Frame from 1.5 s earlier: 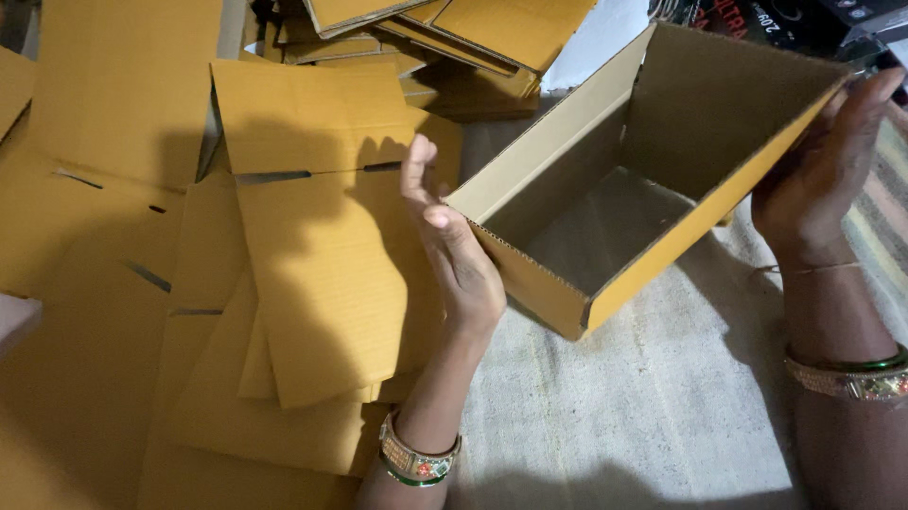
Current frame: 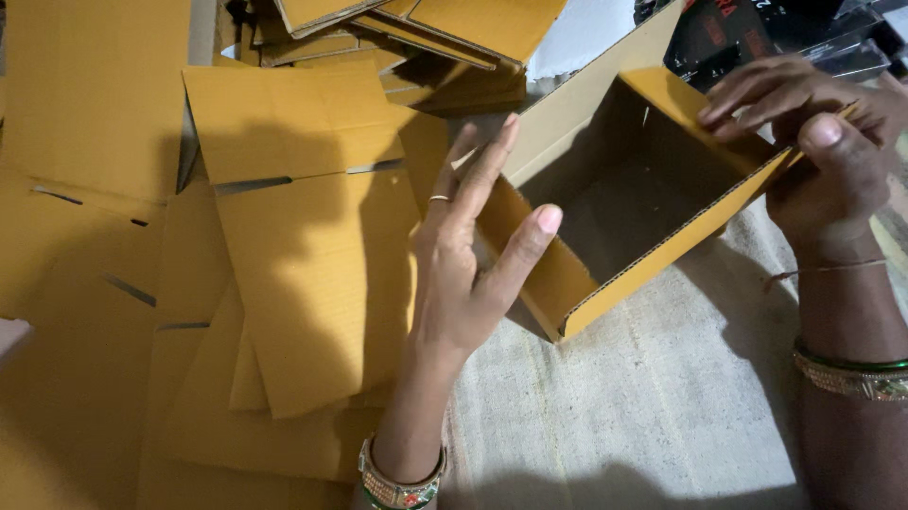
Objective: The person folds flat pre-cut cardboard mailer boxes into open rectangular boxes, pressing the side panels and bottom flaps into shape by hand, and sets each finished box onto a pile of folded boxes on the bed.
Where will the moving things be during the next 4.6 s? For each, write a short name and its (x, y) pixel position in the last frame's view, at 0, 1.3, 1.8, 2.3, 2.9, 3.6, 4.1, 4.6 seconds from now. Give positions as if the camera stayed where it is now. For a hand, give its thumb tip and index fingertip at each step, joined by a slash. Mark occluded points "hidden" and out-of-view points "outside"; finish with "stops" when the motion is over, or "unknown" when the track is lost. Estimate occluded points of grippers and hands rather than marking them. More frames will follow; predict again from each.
yellow cardboard mailer box: (645, 191) (609, 187) (620, 188) (614, 192) (627, 187) (620, 193) (623, 182) (609, 194)
left hand: (557, 217)/(511, 130) (545, 230)/(463, 219) (552, 236)/(530, 223) (524, 251)/(530, 234) (520, 254)/(500, 186) (523, 252)/(507, 192) (600, 266)/(592, 197) (636, 282)/(496, 218)
right hand: (816, 139)/(746, 151) (717, 109)/(720, 37) (720, 103)/(690, 86) (704, 106)/(714, 93) (536, 274)/(513, 221) (654, 163)/(632, 125) (611, 197)/(585, 158) (670, 157)/(676, 92)

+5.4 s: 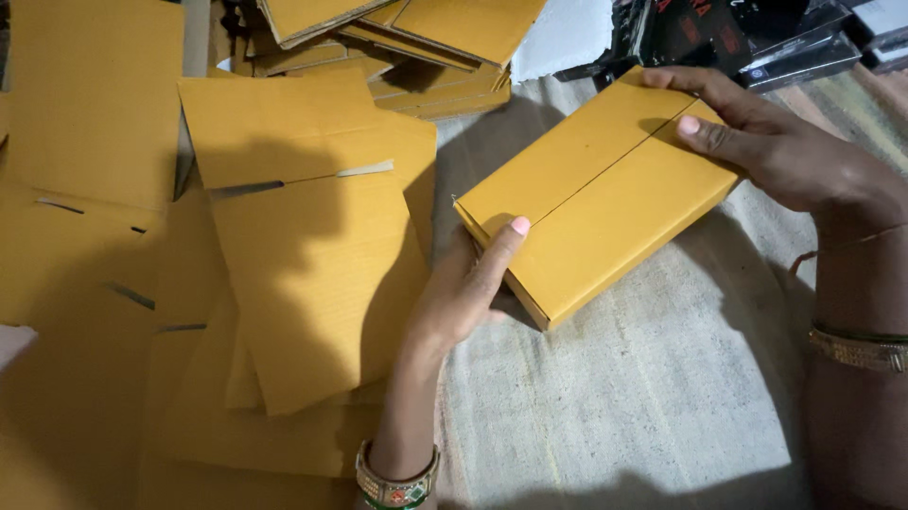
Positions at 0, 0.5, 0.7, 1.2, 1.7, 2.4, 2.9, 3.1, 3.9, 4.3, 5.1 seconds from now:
yellow cardboard mailer box: (599, 188) (578, 168) (579, 159) (580, 177) (582, 180) (568, 190) (571, 188) (561, 191) (588, 213) (580, 210) (575, 216)
left hand: (527, 215)/(503, 199) (585, 301)/(482, 233) (550, 245)/(535, 218) (593, 350)/(574, 269) (570, 273)/(562, 298) (555, 276)/(512, 308) (527, 252)/(489, 298) (522, 246)/(470, 274) (530, 269)/(467, 204) (531, 270)/(456, 203) (517, 254)/(495, 247)
right hand: (675, 127)/(650, 82) (691, 155)/(677, 30) (808, 49)/(696, 41) (704, 117)/(682, 81) (685, 114)/(668, 98) (676, 124)/(636, 140) (656, 129)/(651, 124) (629, 163)/(642, 101) (638, 111)/(626, 103) (626, 95)/(623, 92) (634, 142)/(646, 138)

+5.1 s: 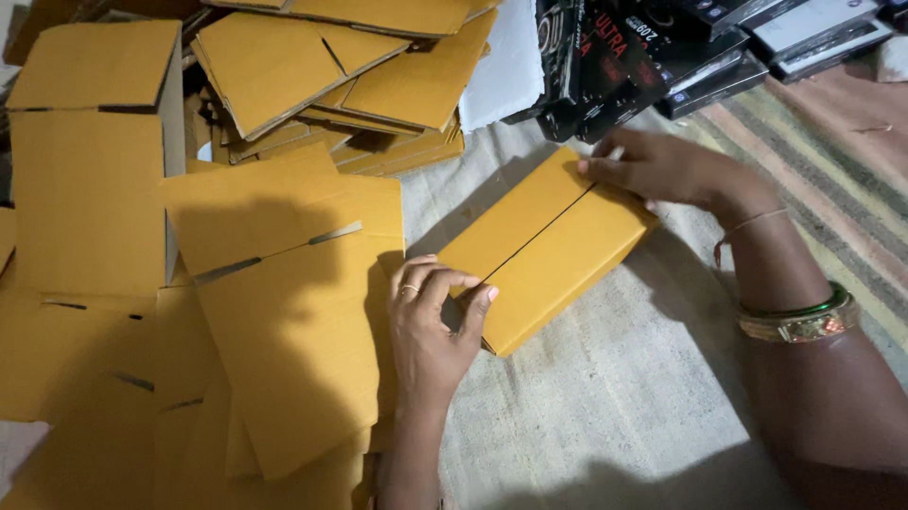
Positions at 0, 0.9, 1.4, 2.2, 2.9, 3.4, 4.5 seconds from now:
yellow cardboard mailer box: (543, 244) (513, 224) (506, 218) (496, 225) (516, 211) (532, 205) (533, 207)
left hand: (491, 288)/(470, 284) (482, 286)/(467, 272) (476, 274)/(367, 242) (605, 226)/(525, 116) (513, 245)/(398, 197) (489, 229)/(478, 217) (488, 229)/(488, 219)
right hand: (588, 167)/(603, 159) (567, 148)/(540, 145) (546, 123)/(519, 115) (544, 125)/(526, 116) (556, 111)/(535, 118) (540, 135)/(538, 74) (501, 212)/(471, 174)

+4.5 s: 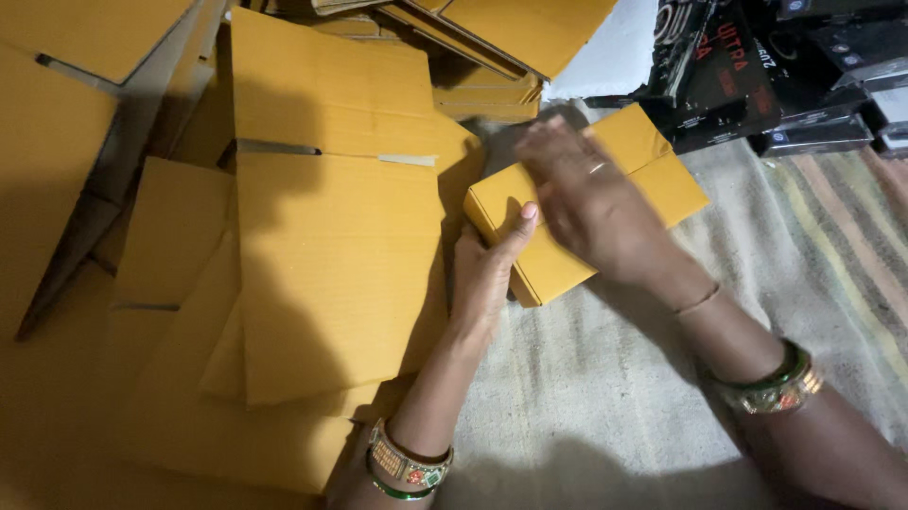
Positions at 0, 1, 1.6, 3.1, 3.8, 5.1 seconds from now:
yellow cardboard mailer box: (585, 203) (579, 213) (578, 212) (595, 189) (608, 185) (548, 193)
left hand: (534, 211)/(524, 200) (519, 230)/(505, 215) (538, 219)/(524, 206) (555, 243)/(505, 174) (550, 243)/(519, 175) (623, 243)/(593, 105)
right hand: (549, 197)/(532, 146) (535, 250)/(526, 176) (664, 143)/(654, 111) (704, 152)/(705, 68) (722, 168)/(724, 68) (635, 167)/(628, 94)

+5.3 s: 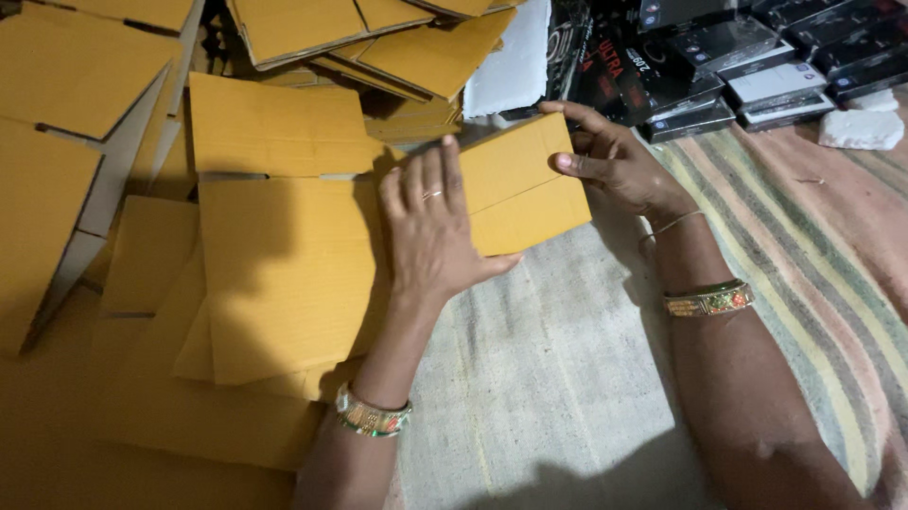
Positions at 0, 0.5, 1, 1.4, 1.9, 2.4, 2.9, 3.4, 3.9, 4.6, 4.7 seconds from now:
yellow cardboard mailer box: (490, 195) (508, 199) (515, 208) (509, 206) (510, 207) (546, 195) (551, 196) (548, 207) (525, 188) (527, 182) (532, 182)
left hand: (518, 256)/(442, 143) (477, 228)/(460, 200) (479, 219)/(469, 206) (470, 217)/(454, 202) (472, 216)/(456, 202) (515, 246)/(475, 199) (519, 248)/(483, 201) (515, 247)/(482, 204) (511, 243)/(455, 191) (521, 256)/(460, 190) (522, 259)/(466, 194)
right hand: (555, 161)/(542, 107) (590, 149)/(579, 96) (573, 139)/(565, 124) (578, 141)/(568, 117) (582, 136)/(571, 116) (689, 100)/(626, 123) (681, 91)/(628, 110) (681, 89)/(631, 118) (617, 93)/(623, 84) (556, 134)/(527, 124) (578, 111)/(553, 102)

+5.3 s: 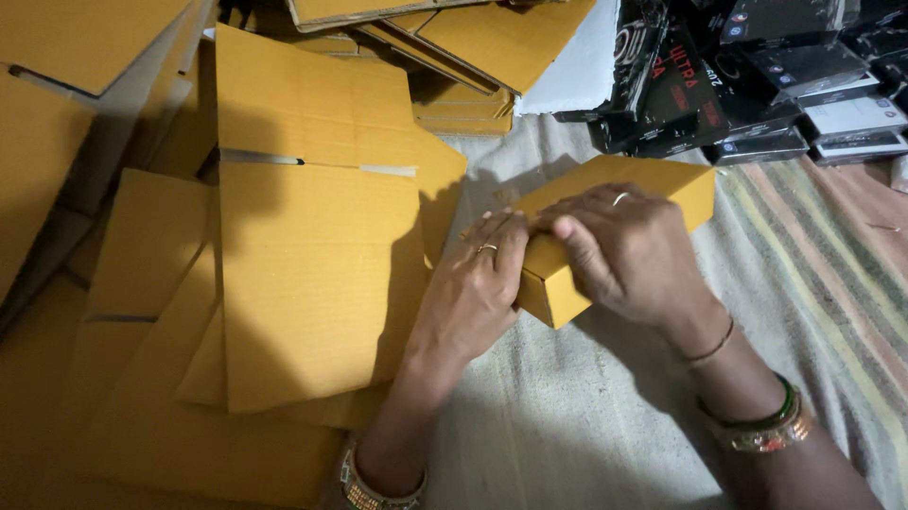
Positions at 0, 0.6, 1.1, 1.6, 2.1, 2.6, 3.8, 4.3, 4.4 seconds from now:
yellow cardboard mailer box: (603, 231) (599, 231) outside hidden hidden hidden hidden hidden hidden
yellow cardboard mailer box: (319, 220) (319, 220) (319, 220) (327, 213) (226, 175) (627, 217) (645, 200) (631, 195) (630, 195)
left hand: (509, 269)/(518, 225) (500, 266)/(514, 220) (178, 51)/(146, 54) (324, 195)/(211, 161) (178, 237)/(71, 204) (583, 244)/(595, 220) (564, 265)/(477, 150) (555, 271)/(471, 160) (550, 269)/(475, 158)
right hand: (559, 223)/(553, 228) (696, 125)/(666, 162) (716, 110)/(656, 116) (656, 145)/(635, 141) (645, 155)/(633, 143) (834, 120)/(705, 124) (768, 125)/(744, 76) (720, 130)/(717, 80) (705, 135)/(706, 84)

